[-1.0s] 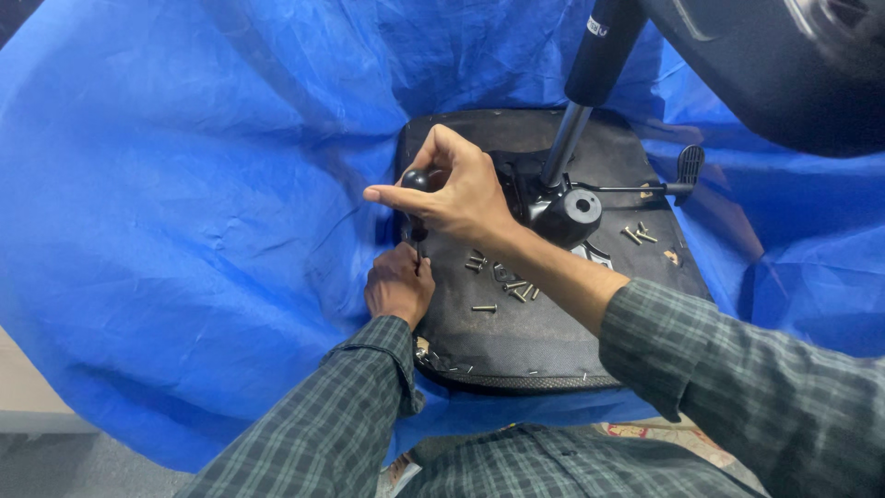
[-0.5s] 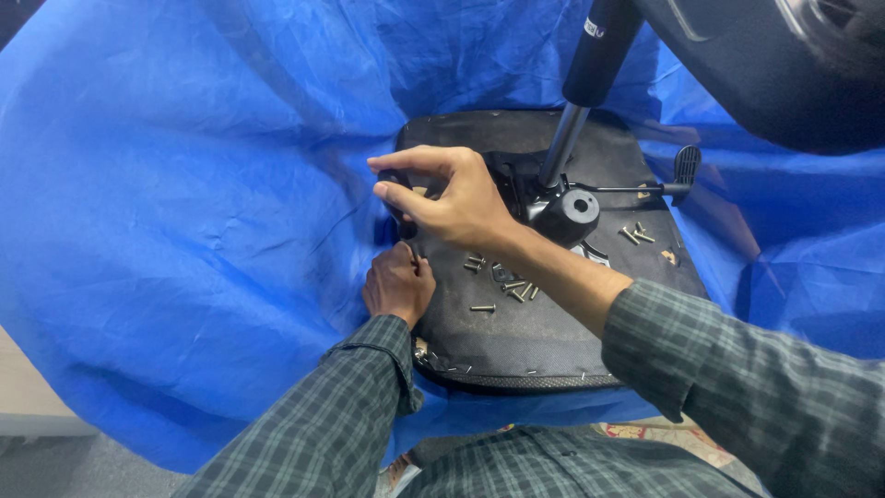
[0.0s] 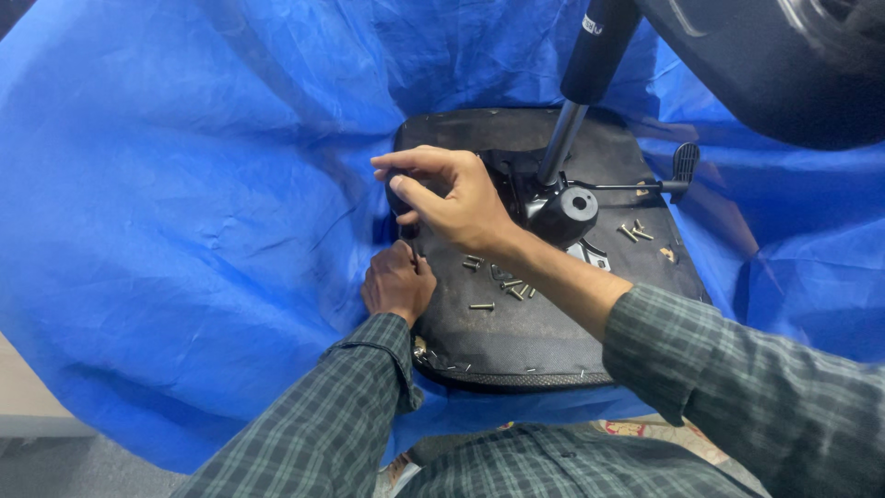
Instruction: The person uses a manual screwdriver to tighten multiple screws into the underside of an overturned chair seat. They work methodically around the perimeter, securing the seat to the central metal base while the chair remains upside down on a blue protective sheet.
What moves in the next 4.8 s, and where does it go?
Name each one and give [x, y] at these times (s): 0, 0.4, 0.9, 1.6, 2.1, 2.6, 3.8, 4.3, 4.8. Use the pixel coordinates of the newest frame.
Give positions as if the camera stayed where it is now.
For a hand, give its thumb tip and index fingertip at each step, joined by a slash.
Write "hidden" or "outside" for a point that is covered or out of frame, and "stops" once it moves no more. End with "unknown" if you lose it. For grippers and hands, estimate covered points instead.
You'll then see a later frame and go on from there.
right hand: [392, 181]/[372, 161] [382, 183]/[376, 163] [378, 189]/[374, 171] [371, 202]/[374, 174] [398, 178]/[373, 171] [401, 181]/[373, 164] [372, 192]/[379, 168] [384, 176]/[387, 160] [384, 188]/[376, 158]

